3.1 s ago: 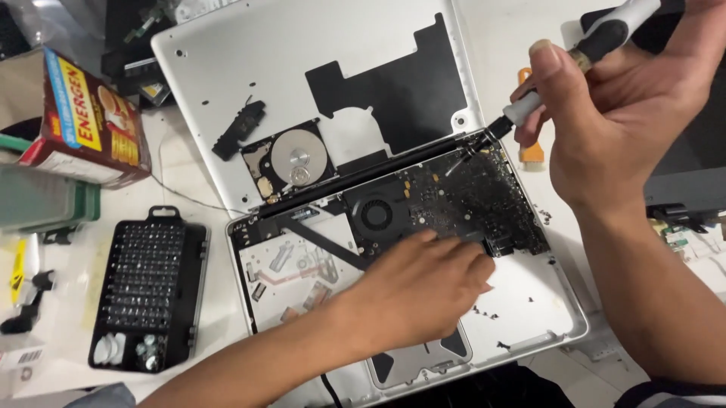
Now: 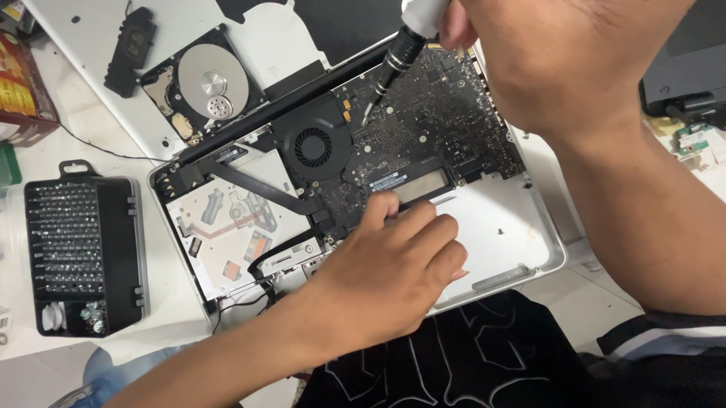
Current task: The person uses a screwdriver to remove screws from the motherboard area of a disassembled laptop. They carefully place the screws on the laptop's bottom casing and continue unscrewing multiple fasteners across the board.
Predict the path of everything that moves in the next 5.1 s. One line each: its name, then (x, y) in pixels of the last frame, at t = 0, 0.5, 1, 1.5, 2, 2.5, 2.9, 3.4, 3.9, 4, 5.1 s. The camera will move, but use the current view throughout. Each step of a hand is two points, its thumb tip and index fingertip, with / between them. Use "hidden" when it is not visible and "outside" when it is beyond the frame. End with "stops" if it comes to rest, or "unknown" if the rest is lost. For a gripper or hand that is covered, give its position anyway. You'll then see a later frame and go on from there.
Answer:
grey and black precision screwdriver: hidden hidden (424, 46) (471, 23) (421, 64) (440, 51) (453, 39) (517, 62) (531, 46) (537, 49) (472, 25)
left hand: (460, 263)/(441, 263) (421, 275)/(442, 269) (391, 188)/(380, 163) (374, 198)/(357, 224) (373, 190)/(366, 210) (372, 190)/(361, 211) (363, 182)/(341, 194) (312, 198)/(329, 255) (352, 181)/(329, 226) (356, 183)/(336, 229) (387, 158)/(360, 177)

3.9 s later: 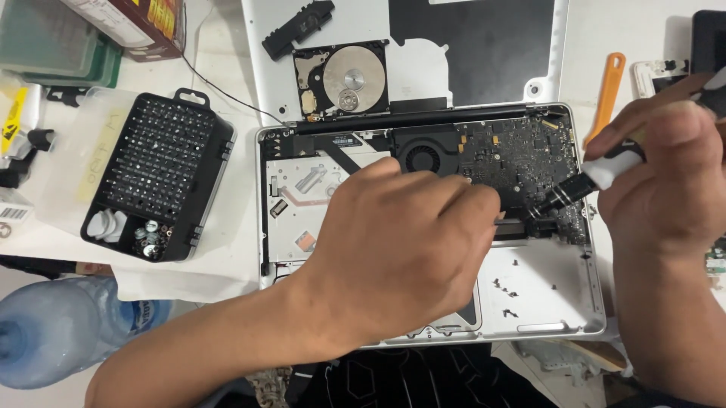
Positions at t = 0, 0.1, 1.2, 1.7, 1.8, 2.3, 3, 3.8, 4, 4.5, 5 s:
grey and black precision screwdriver: (618, 161) (625, 164) (644, 135) (692, 220) (680, 220) (635, 224) (640, 225) (637, 225) (639, 223) (637, 227) (632, 222)
left hand: (481, 209)/(454, 238) (483, 212)/(456, 242) (501, 201)/(475, 208) (494, 256)/(517, 216) (493, 255)/(516, 220) (464, 229)/(504, 219) (461, 228)/(507, 215) (476, 232)/(508, 216) (470, 237)/(507, 207) (484, 249)/(507, 219) (483, 245)/(495, 230)
right hand: (670, 110)/(610, 146) (671, 120)/(614, 149) (605, 144)/(704, 94) (679, 226)/(685, 214) (652, 218)/(664, 203) (599, 225)/(614, 239) (612, 220)/(623, 218) (616, 222)/(620, 219) (620, 221)/(621, 222) (610, 227)/(618, 246) (596, 222)/(609, 192)

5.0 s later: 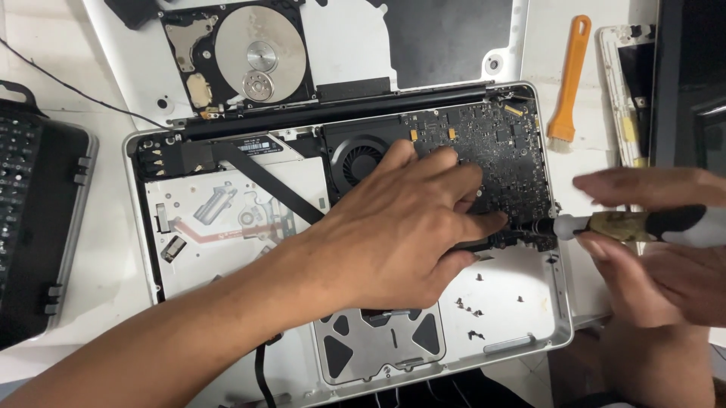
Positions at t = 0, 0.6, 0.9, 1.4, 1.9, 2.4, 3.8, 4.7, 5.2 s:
grey and black precision screwdriver: (617, 227) (639, 221) (629, 220) (629, 224) (631, 225) (630, 226) (622, 241) (631, 237) (619, 237)
left hand: (470, 271)/(479, 246) (480, 274)/(486, 237) (479, 274)/(494, 230) (483, 282)/(482, 242) (484, 283)/(484, 243) (483, 284)/(484, 244) (482, 282)/(498, 237) (481, 286)/(493, 242) (480, 281)/(497, 238)
right hand: (580, 227)/(592, 193) (614, 223)/(616, 219) (594, 215)/(602, 212) (594, 226)/(611, 216) (590, 220)/(598, 230) (581, 223)/(611, 217) (586, 244)/(613, 225) (634, 267)/(614, 217) (600, 258)/(599, 231)

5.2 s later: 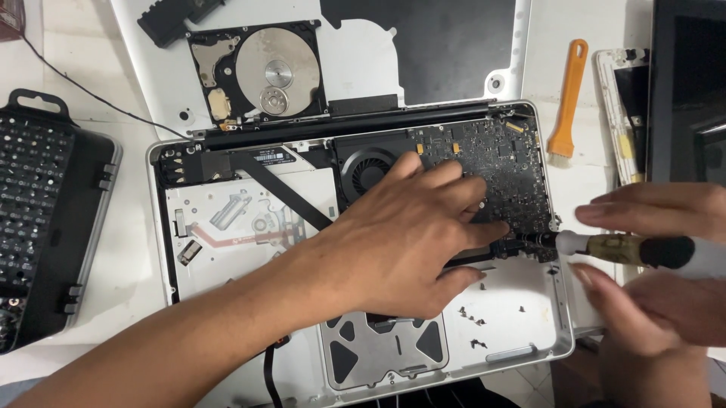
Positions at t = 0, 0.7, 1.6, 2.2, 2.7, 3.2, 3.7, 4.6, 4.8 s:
grey and black precision screwdriver: (613, 247) (609, 253) (618, 248) (619, 238) (625, 231) (622, 231) (607, 228) (617, 258) (620, 259)
left hand: (478, 287)/(495, 246) (476, 287)/(499, 240) (478, 285)/(493, 250) (477, 282)/(489, 248) (478, 278)/(491, 243) (479, 282)/(498, 230) (449, 246)/(455, 260) (491, 266)/(501, 258) (490, 265)/(491, 259)
right hand: (594, 267)/(593, 241) (574, 254)/(595, 239) (598, 262)/(597, 232) (635, 272)/(608, 230) (594, 243)/(617, 222) (577, 222)/(602, 217) (597, 249)/(589, 218) (630, 298)/(599, 257) (634, 287)/(609, 251)

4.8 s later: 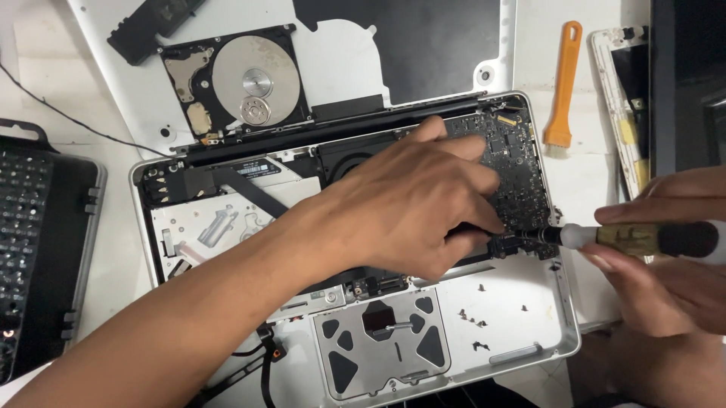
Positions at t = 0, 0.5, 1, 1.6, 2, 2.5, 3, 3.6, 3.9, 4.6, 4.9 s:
grey and black precision screwdriver: (624, 238) (633, 239) (628, 252) (615, 244) (619, 235) (630, 228) (632, 224) (624, 222) (620, 239) (631, 239) (630, 239)
left hand: (478, 253)/(480, 247) (480, 256)/(490, 245) (484, 263)/(499, 240) (486, 251)/(496, 239) (491, 251)/(505, 235) (490, 245)/(509, 232) (489, 244)/(505, 236) (488, 250)/(500, 237) (489, 254)/(494, 243) (492, 252)/(500, 235) (492, 251)/(501, 236)
right hand: (640, 266)/(612, 231) (588, 327)/(596, 242) (583, 244)/(623, 250) (567, 277)/(606, 251) (601, 248)/(602, 228) (600, 241)/(605, 204) (599, 238)/(617, 209) (602, 245)/(643, 285) (586, 254)/(612, 206) (605, 247)/(610, 240) (606, 257)/(631, 284)

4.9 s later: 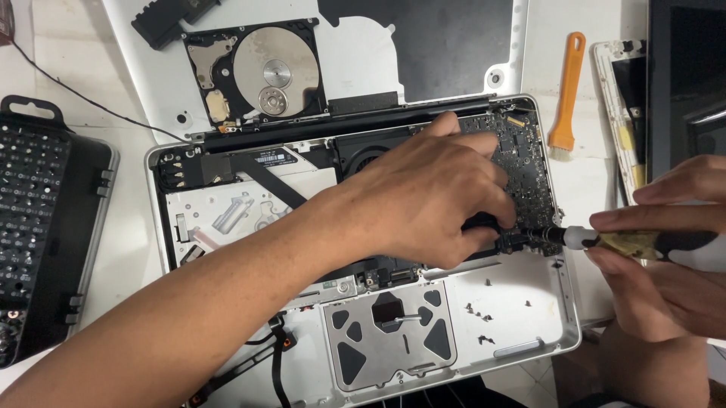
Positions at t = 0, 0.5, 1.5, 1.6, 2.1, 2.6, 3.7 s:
grey and black precision screwdriver: (624, 243) (620, 249) (611, 257) (611, 257) (613, 255) (660, 184) (652, 164)
left hand: (495, 251)/(503, 237) (493, 252)/(503, 237) (496, 245)/(499, 239) (496, 246)/(498, 240) (496, 246)/(501, 238) (494, 241)/(503, 229) (576, 257)/(559, 234)
right hand: (601, 259)/(624, 286) (589, 257)/(605, 224) (590, 274)/(591, 225) (592, 277)/(592, 225) (593, 276)/(605, 293) (660, 176)/(661, 172) (669, 151)/(706, 72)

